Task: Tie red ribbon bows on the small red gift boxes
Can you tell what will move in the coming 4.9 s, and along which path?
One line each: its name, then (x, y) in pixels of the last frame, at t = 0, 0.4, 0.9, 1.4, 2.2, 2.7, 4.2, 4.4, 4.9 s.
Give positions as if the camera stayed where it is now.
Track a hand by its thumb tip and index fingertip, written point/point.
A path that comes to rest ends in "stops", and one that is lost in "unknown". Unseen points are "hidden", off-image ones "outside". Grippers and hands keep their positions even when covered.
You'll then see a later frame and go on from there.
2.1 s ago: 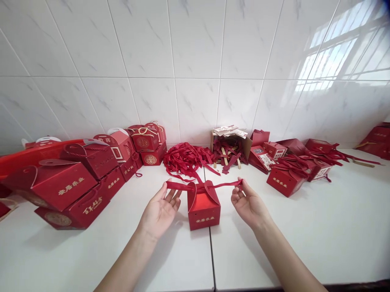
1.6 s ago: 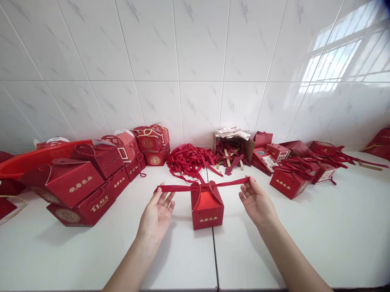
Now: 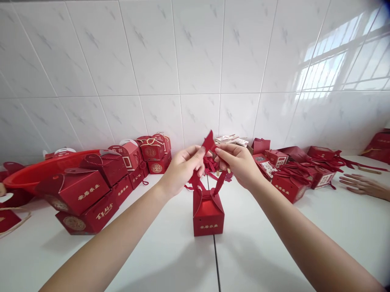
small red gift box with gold lettering: (208, 214) (207, 214) (206, 215) (206, 215) (208, 214) (209, 213) (211, 236) (214, 234) (214, 227)
red satin ribbon: (208, 190) (207, 187) (205, 179) (204, 179) (206, 199) (206, 200) (209, 210) (211, 213) (211, 213)
left hand: (206, 149)/(208, 157) (213, 161)/(211, 172) (199, 165)/(202, 175) (203, 167)/(205, 178) (175, 201)/(172, 201) (201, 202)/(192, 202) (205, 220)/(219, 216) (206, 218)/(216, 224) (196, 210)/(195, 217)
right hand: (216, 149)/(214, 152) (211, 163)/(207, 161) (214, 166)/(208, 169) (217, 172)/(203, 179) (238, 188)/(236, 190) (215, 196)/(215, 194) (218, 221)/(220, 217) (219, 224)/(221, 219) (231, 213)/(231, 211)

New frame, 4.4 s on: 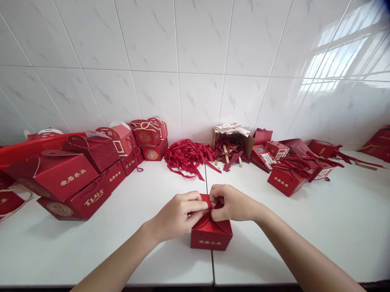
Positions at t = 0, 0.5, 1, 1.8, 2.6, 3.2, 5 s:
small red gift box with gold lettering: (211, 227) (211, 221) (213, 219) (249, 192) (292, 169) stops
red satin ribbon: (209, 205) (208, 206) (207, 203) (247, 175) (301, 161) stops
small red gift box with gold rope handle: hidden hidden hidden hidden (102, 133) (102, 133) (162, 168)
red satin ribbon: hidden hidden hidden hidden (189, 177) (192, 182) (271, 175)
left hand: (203, 210)/(213, 216) (192, 201)/(191, 208) (194, 196)/(190, 210) (186, 186)/(186, 183) (191, 177)/(191, 176) (198, 182)/(195, 192) (164, 170)/(160, 163)
right hand: (216, 216)/(219, 211) (229, 204)/(230, 203) (231, 200)/(230, 193) (242, 185)/(241, 173) (204, 167)/(203, 156) (197, 176)/(198, 186) (253, 149)/(257, 143)

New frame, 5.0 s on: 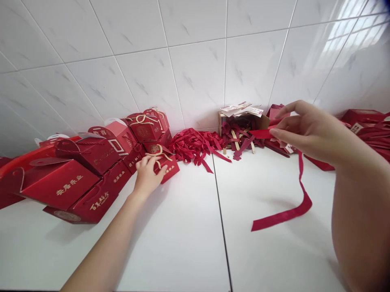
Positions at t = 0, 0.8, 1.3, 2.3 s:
small red gift box with gold rope handle: (162, 165) (206, 201) (207, 200) (210, 199)
red satin ribbon: (301, 166) (258, 187) (254, 187) (244, 184)
left hand: (165, 166)/(161, 158) (189, 179)/(191, 173) (199, 195)/(208, 180) (208, 178)/(210, 183)
right hand: (273, 133)/(278, 123) (237, 174)/(234, 169) (230, 172)/(229, 166) (220, 164)/(223, 161)

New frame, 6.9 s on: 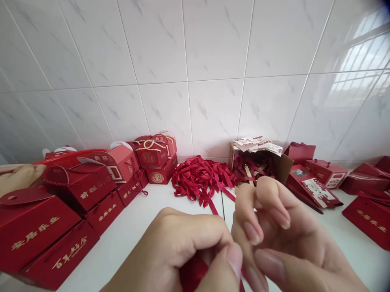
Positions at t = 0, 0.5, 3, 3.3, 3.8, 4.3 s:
red satin ribbon: (204, 268) (209, 264) (211, 272) (212, 262) (215, 276) (223, 245)
left hand: (238, 244)/outside (236, 249)/outside (200, 179)/(202, 231) (205, 179)/(213, 220) (221, 199)/(222, 251) (273, 271)/(233, 240)

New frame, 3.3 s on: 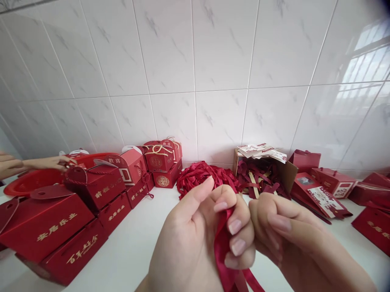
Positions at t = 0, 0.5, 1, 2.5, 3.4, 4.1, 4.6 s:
red satin ribbon: (224, 247) (228, 253) (234, 230) (223, 241) (245, 266) stops
left hand: (216, 179)/(224, 213) (232, 192)/(232, 236) (275, 248)/(242, 226) (269, 219)/(261, 258) (268, 221)/(269, 232) (251, 209)/(243, 213) (258, 207)/(280, 196)
right hand: (273, 213)/(280, 248) (271, 223)/(281, 262) (275, 225)/(277, 259) (276, 216)/(263, 236) (272, 206)/(267, 229) (262, 218)/(259, 196) (272, 205)/(259, 192)

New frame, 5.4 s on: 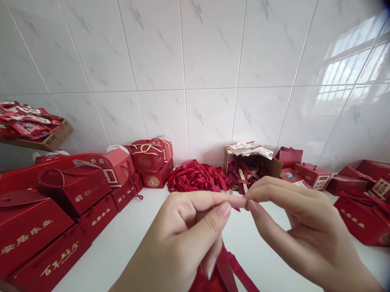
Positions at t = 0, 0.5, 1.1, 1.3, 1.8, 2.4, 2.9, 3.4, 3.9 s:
left hand: (233, 204)/(245, 200) (232, 202)/(246, 200) (237, 201)/(237, 182) (247, 213)/(239, 186) (235, 209)/(223, 189) (177, 164)/(172, 191) (182, 171)/(177, 203) (179, 171)/(173, 206) (191, 177)/(178, 201)
right hand: (248, 211)/(246, 215) (246, 204)/(255, 221) (242, 191)/(245, 204) (248, 186)/(247, 199) (256, 202)/(233, 209) (286, 183)/(292, 215) (286, 165)/(298, 196) (279, 169)/(287, 199) (285, 165)/(291, 190)

